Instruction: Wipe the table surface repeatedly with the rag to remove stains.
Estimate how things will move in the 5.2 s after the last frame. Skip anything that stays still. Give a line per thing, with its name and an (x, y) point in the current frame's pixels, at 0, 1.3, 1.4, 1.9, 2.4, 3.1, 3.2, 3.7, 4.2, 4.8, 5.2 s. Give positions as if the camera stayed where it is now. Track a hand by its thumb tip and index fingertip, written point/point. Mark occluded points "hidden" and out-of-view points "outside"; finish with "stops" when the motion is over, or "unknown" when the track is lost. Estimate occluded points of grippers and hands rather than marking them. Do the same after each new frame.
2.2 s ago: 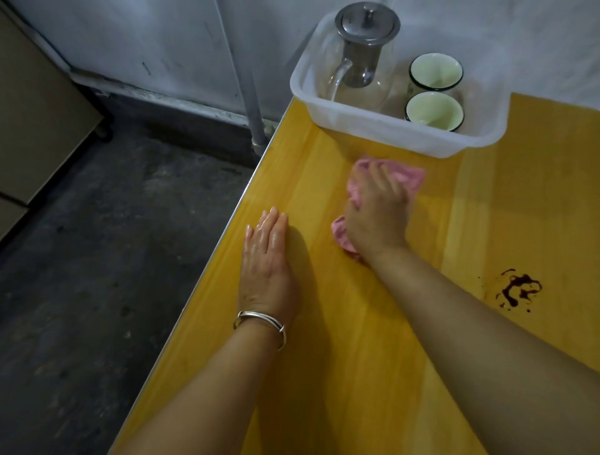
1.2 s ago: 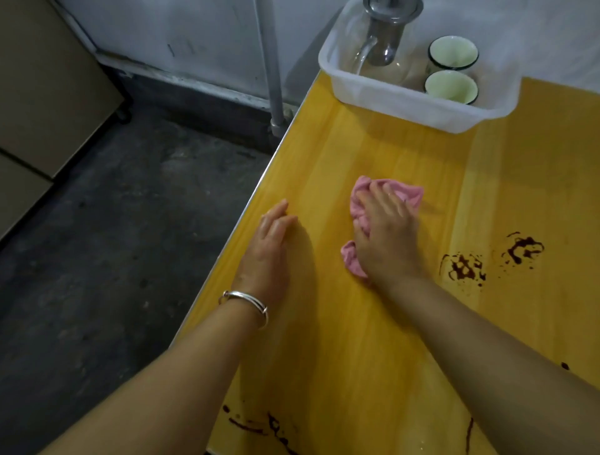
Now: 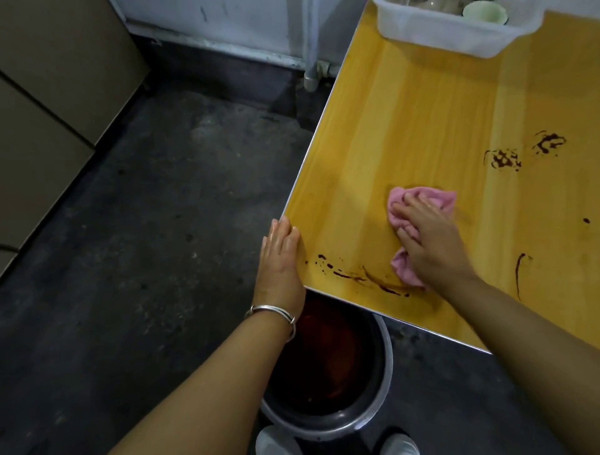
pink rag: (417, 228) (321, 266) (334, 272) (364, 278) (366, 247) (370, 215) (359, 216) (410, 250) (511, 250) (506, 287) (496, 269)
left hand: (290, 258)/(293, 217) (292, 260)/(290, 232) (290, 268)/(289, 231) (297, 261)/(286, 229) (291, 254)/(291, 228) (284, 251)/(288, 230) (287, 249)/(288, 234) (355, 242)/(351, 225) (421, 239)/(427, 211) (442, 233)/(441, 204) (446, 233)/(442, 204)
right hand: (398, 223)/(394, 198) (297, 283)/(288, 258) (326, 292)/(308, 263) (353, 288)/(342, 262) (353, 262)/(345, 226) (352, 220)/(340, 197) (339, 219)/(327, 197) (392, 271)/(382, 240) (489, 273)/(481, 231) (503, 314)/(477, 281) (493, 293)/(467, 258)

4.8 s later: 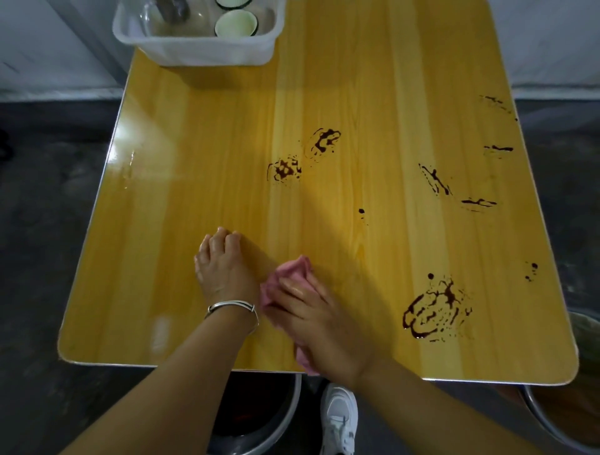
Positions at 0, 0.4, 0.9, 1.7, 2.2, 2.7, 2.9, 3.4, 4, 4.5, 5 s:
pink rag: (292, 300) (284, 285) (268, 300) (282, 309) (275, 253) (221, 239) (235, 196) (262, 269) (273, 243) (272, 243) (322, 239)
left hand: (235, 262)/(234, 231) (239, 261)/(234, 231) (215, 273)/(225, 248) (237, 252)/(246, 245) (260, 231)/(260, 216) (209, 207)/(242, 179) (209, 175)/(216, 159) (222, 301)/(249, 287) (235, 235)/(238, 211) (208, 249)/(226, 239) (221, 222)/(233, 198)
right hand: (291, 329)/(263, 304) (281, 311)/(257, 282) (262, 329)/(237, 305) (285, 263)/(282, 263) (260, 192)/(270, 195) (277, 218)/(254, 197) (280, 120)/(261, 124) (306, 283)/(309, 296) (307, 200)/(313, 191) (233, 224)/(282, 213) (296, 230)/(334, 211)

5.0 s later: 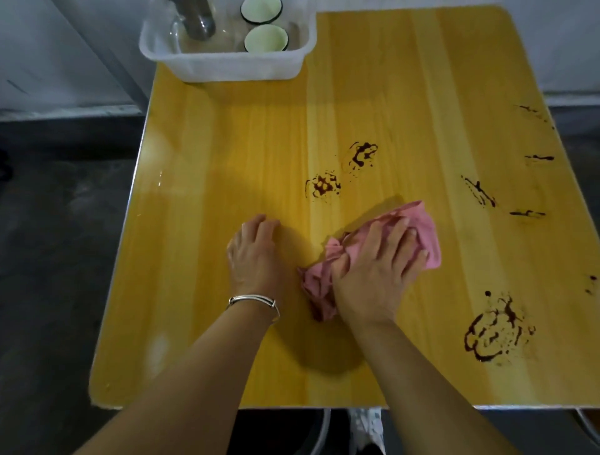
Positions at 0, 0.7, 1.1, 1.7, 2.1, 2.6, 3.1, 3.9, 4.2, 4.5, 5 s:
pink rag: (370, 258) (376, 170) (361, 209) (364, 212) (321, 225) (317, 238) (302, 222) (350, 264) (369, 238) (378, 308) (392, 265)
left hand: (263, 243)/(272, 217) (275, 190)/(273, 171) (271, 194)/(275, 173) (267, 197)/(275, 178) (264, 187)/(272, 177) (261, 194)/(269, 176) (260, 225)/(259, 211) (266, 226)/(260, 215) (265, 231)/(267, 212) (327, 244)/(325, 228) (354, 224)/(350, 211)
right hand: (345, 250)/(379, 227) (365, 151)/(392, 119) (340, 207)/(337, 183) (341, 198)/(338, 174) (304, 233)/(293, 215) (298, 245)/(287, 223) (281, 230)/(275, 210) (336, 271)/(324, 246) (343, 235)/(341, 212) (364, 308)/(352, 282) (387, 261)/(369, 244)

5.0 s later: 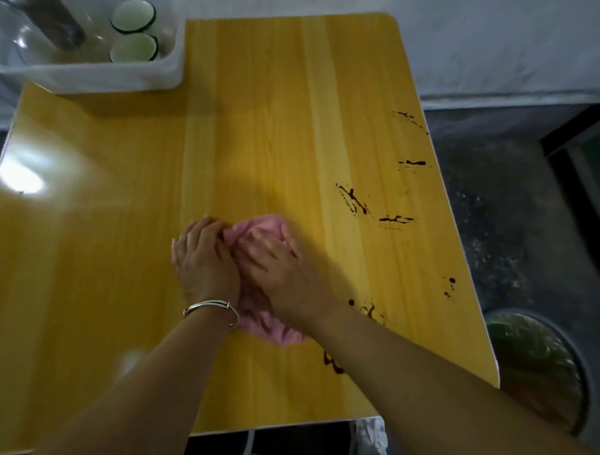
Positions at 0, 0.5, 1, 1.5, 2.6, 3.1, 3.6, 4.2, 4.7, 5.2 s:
pink rag: (262, 279) (280, 253) (294, 165) (356, 116) (395, 141) (339, 148) (340, 149) (306, 193) (318, 188) (277, 201)
left hand: (218, 239)/(223, 225) (233, 214)/(234, 206) (269, 178)/(261, 171) (308, 150)/(295, 135) (310, 153)/(296, 135) (295, 153)/(288, 136) (283, 156)/(285, 138) (255, 195)/(262, 177) (229, 215)/(238, 199) (208, 229)/(221, 218)
right hand: (250, 276)/(242, 258) (265, 255)/(252, 237) (270, 147)/(266, 124) (337, 99)/(348, 75) (377, 127)/(385, 114) (320, 137)/(323, 136) (324, 142)/(320, 143) (287, 190)/(290, 185) (300, 170)/(308, 169) (286, 190)/(271, 182)

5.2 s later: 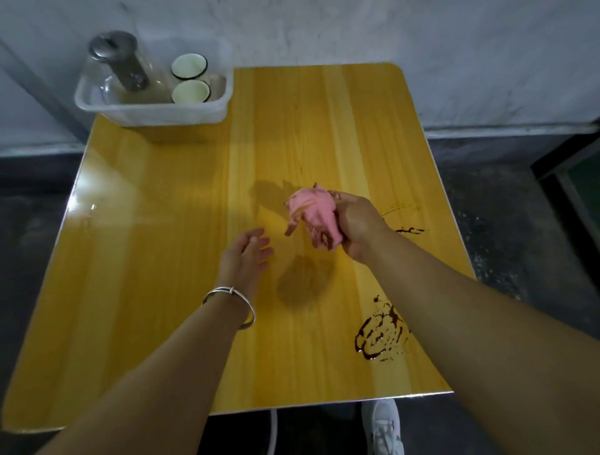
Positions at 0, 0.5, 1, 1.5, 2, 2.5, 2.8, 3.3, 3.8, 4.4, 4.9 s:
pink rag: (314, 214) (211, 307) outside outside (208, 434) (211, 414) (207, 413) (210, 417) (213, 418) (211, 416) (207, 416)
left hand: (258, 237)/(266, 228) (191, 304)/(193, 291) outside outside (189, 437)/(183, 432) (187, 421)/(188, 421) (189, 422)/(185, 415) (196, 419)/(187, 411) (201, 421)/(204, 407) (178, 431)/(179, 422) (174, 429)/(178, 422)
right hand: (321, 205)/(309, 199) (198, 279)/(195, 287) outside outside (210, 423)/(208, 421) (219, 397)/(224, 397) (217, 401)/(213, 381) (223, 409)/(219, 394) (219, 411)/(217, 400) (224, 395)/(227, 392) (222, 395)/(224, 379)

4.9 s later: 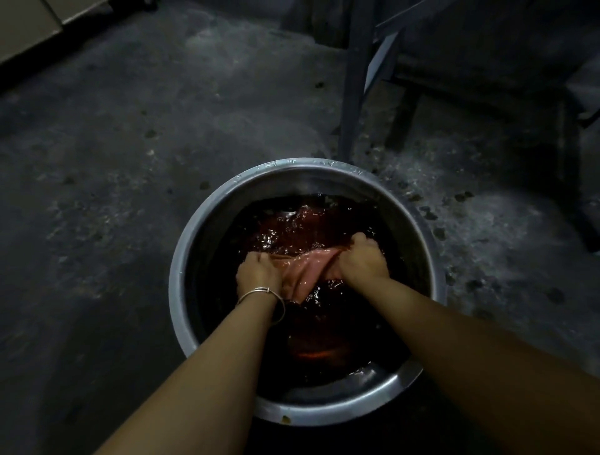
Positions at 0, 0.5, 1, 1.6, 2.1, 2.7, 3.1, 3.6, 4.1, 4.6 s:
pink rag: (307, 268) (293, 276) (308, 268) (303, 272) (307, 296) (315, 270) (301, 282) (309, 279) (287, 260) (308, 284)
left hand: (264, 250)/(267, 253) (285, 237)/(297, 249) (285, 239)/(284, 250) (293, 232)/(309, 243) (284, 248)/(301, 257) (280, 245)/(298, 257) (288, 246)/(297, 251) (278, 250)/(299, 255) (278, 244)/(293, 244) (289, 254)/(297, 260)
right hand: (342, 251)/(347, 239) (281, 234)/(286, 263) (318, 243)/(333, 230) (297, 226)/(300, 243) (284, 264)/(289, 275) (337, 237)/(347, 235) (289, 251)/(295, 268) (324, 253)/(341, 243) (278, 231)/(279, 249) (306, 267)/(312, 261)

